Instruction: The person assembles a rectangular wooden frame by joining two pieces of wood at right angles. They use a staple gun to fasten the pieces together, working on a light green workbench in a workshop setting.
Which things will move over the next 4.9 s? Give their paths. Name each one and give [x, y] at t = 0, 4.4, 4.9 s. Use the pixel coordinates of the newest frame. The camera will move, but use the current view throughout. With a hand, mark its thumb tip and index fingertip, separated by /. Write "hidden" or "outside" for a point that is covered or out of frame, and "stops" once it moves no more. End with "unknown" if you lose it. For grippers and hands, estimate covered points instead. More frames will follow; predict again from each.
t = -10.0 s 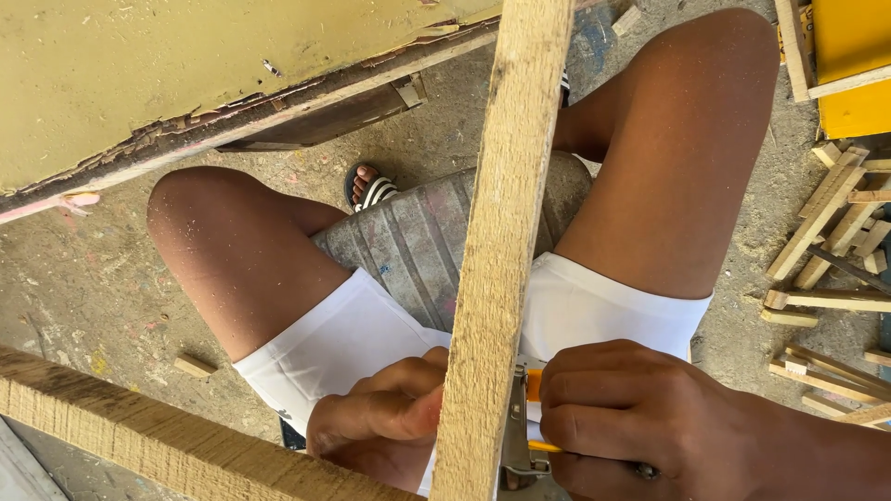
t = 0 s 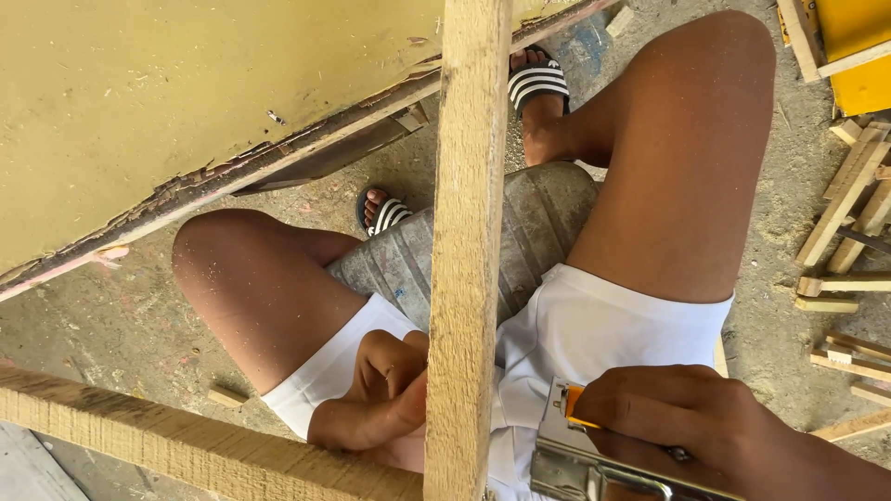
chrome and orange staple gun: [599, 452] [565, 445] [556, 452]
right hand: [595, 475]/[590, 437] [567, 465]/[565, 436] [546, 426]/[622, 431]

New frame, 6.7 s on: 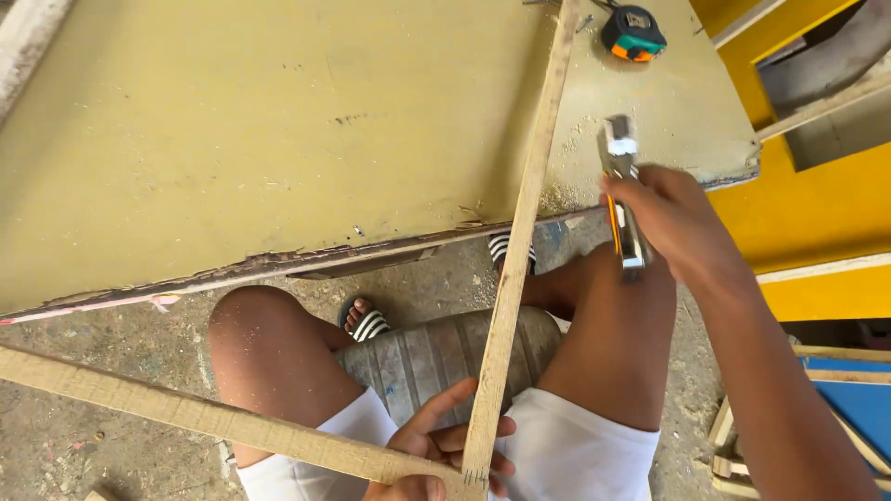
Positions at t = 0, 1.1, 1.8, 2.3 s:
wooden frame of joined slats: [510, 292] [456, 341] [455, 338] [401, 381]
chrome and orange staple gun: [624, 195] [579, 155] stops
left hand: [429, 486]/[474, 381] [348, 436]/[341, 461] [339, 441]/[342, 462] [238, 469]/outside
right hand: [604, 181]/[608, 203] [484, 194]/[502, 187] [474, 204]/[488, 147] [432, 218]/[452, 173]

